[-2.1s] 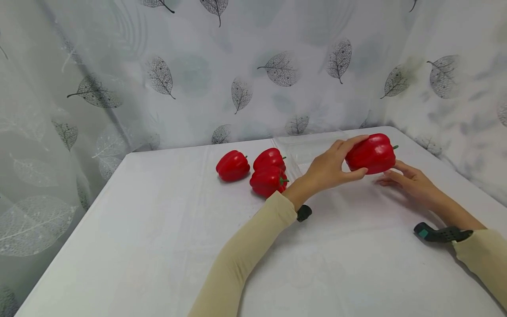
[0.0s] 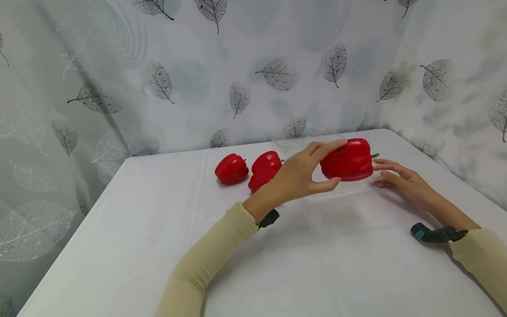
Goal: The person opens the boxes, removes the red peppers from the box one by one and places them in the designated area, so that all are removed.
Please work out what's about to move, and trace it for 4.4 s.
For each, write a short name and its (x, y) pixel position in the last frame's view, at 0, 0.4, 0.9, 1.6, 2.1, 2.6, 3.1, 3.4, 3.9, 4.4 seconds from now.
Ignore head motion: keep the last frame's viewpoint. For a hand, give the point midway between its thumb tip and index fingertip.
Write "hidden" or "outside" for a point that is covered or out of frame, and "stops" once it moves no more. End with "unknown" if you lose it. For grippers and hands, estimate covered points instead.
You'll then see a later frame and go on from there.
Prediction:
red bell pepper: (347, 160) (335, 160) (330, 160) (306, 159) (292, 155) (281, 157) (272, 158) (264, 159) (253, 161) (243, 165)
left hand: (342, 162) (331, 162) (326, 162) (302, 161) (288, 157) (277, 159) (268, 161) (261, 162) (251, 164) (242, 168)

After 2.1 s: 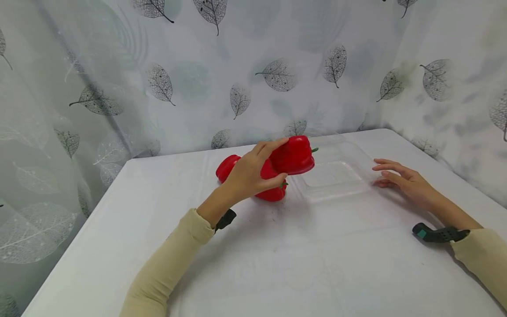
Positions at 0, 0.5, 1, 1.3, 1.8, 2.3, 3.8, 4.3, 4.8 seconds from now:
red bell pepper: (292, 156) (282, 157) (272, 159) (264, 160) (254, 162) (244, 166) (232, 178) (232, 184) (232, 187)
left hand: (288, 158) (278, 160) (268, 162) (261, 163) (252, 165) (242, 169) (229, 179) (229, 184) (229, 186)

